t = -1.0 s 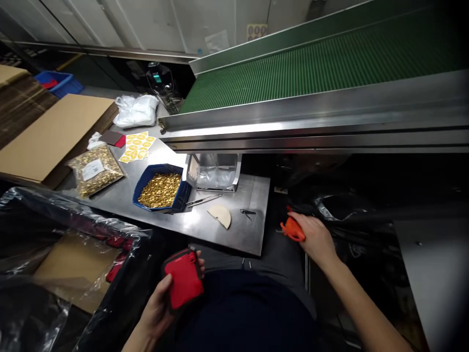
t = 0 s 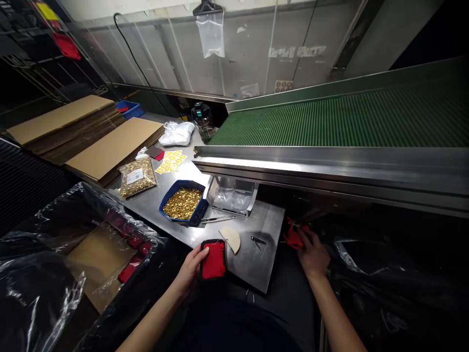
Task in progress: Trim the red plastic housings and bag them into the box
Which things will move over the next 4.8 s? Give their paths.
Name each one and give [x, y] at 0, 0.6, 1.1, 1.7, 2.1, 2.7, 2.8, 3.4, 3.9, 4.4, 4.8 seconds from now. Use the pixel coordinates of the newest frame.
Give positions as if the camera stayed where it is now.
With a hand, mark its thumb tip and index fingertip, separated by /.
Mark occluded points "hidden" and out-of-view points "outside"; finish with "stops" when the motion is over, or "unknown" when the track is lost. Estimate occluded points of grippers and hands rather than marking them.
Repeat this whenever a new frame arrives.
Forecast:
red and black plastic housing: [213, 260] [226, 256] [227, 255] [227, 255] [227, 255] [227, 255] [227, 255] [227, 255] [219, 247] [224, 276] [204, 286]
small clear plastic bag: hidden hidden [224, 200] [221, 199] [227, 205] [228, 232] [224, 234] [209, 239] [186, 284] [191, 281] [192, 283]
left hand: [211, 248]/[215, 245] [220, 248]/[219, 240] [215, 242]/[214, 234] [196, 254]/[203, 249] [222, 196]/[225, 193] [222, 222]/[224, 222] [219, 224]/[220, 227] [194, 242]/[193, 245] [179, 278]/[172, 283] [189, 272]/[189, 278] [193, 270]/[191, 282]
right hand: [299, 240]/[298, 228] [298, 235]/[307, 232] [219, 210]/[221, 208] [219, 195]/[224, 192] [225, 192]/[229, 192] [223, 223]/[233, 227] [220, 226]/[233, 231] [221, 232]/[225, 238] [211, 247]/[226, 237] [234, 279]/[227, 254] [221, 297]/[208, 273]

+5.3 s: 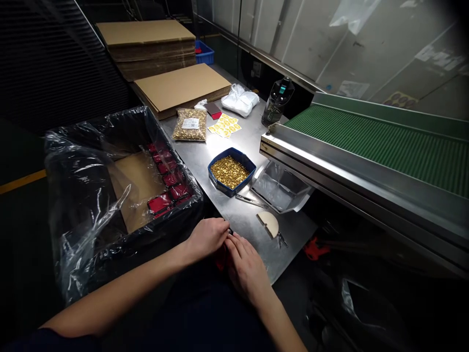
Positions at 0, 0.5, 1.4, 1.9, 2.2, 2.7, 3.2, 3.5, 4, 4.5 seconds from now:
red and black plastic housing: [223, 256] [221, 254] [225, 257] [217, 237] [214, 235] [214, 237] [213, 235] [217, 238] [229, 238] [224, 260]
small clear plastic bag: [226, 241] [220, 247] [226, 251] [222, 239] [218, 236] [216, 236] [216, 234] [217, 235] [227, 238] [227, 257]
left hand: [229, 229]/[226, 234] [226, 230]/[222, 235] [228, 238]/[230, 245] [216, 230]/[213, 234] [209, 229]/[208, 231] [211, 237]/[209, 234] [213, 237]/[205, 237] [218, 242]/[207, 244] [218, 231]/[212, 241] [237, 273]/[231, 247]
right hand: [234, 263]/[224, 239] [233, 264]/[227, 239] [232, 261]/[229, 236] [234, 248]/[233, 239] [218, 245]/[220, 252] [221, 242]/[224, 249] [220, 243]/[222, 251] [222, 246]/[222, 255] [234, 244]/[236, 253] [239, 262]/[238, 254]

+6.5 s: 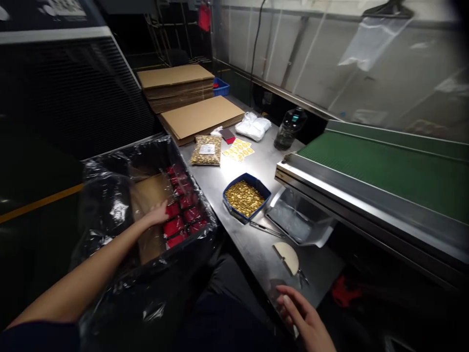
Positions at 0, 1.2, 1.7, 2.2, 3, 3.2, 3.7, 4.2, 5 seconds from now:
small brass inserts: hidden hidden hidden [335, 329] [344, 334] [344, 343] [348, 351] outside hidden

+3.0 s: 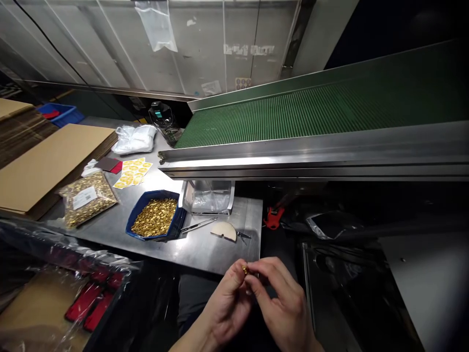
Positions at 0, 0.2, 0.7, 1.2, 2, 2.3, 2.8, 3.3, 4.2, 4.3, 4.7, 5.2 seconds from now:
small brass inserts: [245, 269] [247, 275] [251, 278] [249, 283] hidden hidden [248, 316] [249, 319] [251, 306] hidden hidden hidden
left hand: [241, 265]/[247, 267] [243, 269]/[248, 275] [252, 278]/[250, 280] [248, 282]/[250, 278] [252, 301]/[256, 289] [246, 301]/[257, 291] [247, 314]/[250, 322] [253, 322]/[253, 325] [255, 310]/[256, 315] [256, 307]/[258, 313] [257, 293]/[261, 298] [254, 305]/[254, 318]
right hand: [253, 278]/[247, 272] [248, 277]/[249, 279] [250, 279]/[247, 279] [248, 282]/[242, 280] [248, 291]/[245, 303] [249, 294]/[249, 308] [253, 316]/[247, 318] [253, 319]/[249, 322] [257, 307]/[251, 311] [258, 305]/[252, 306] [258, 294]/[252, 296] [257, 305]/[250, 305]

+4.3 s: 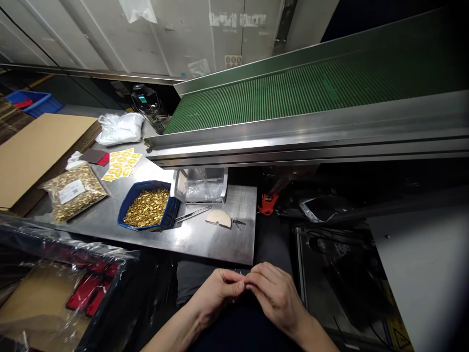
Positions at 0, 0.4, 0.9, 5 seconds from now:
left hand: [249, 285]/[251, 290] [250, 273]/[254, 277] [247, 283]/[247, 295] unknown

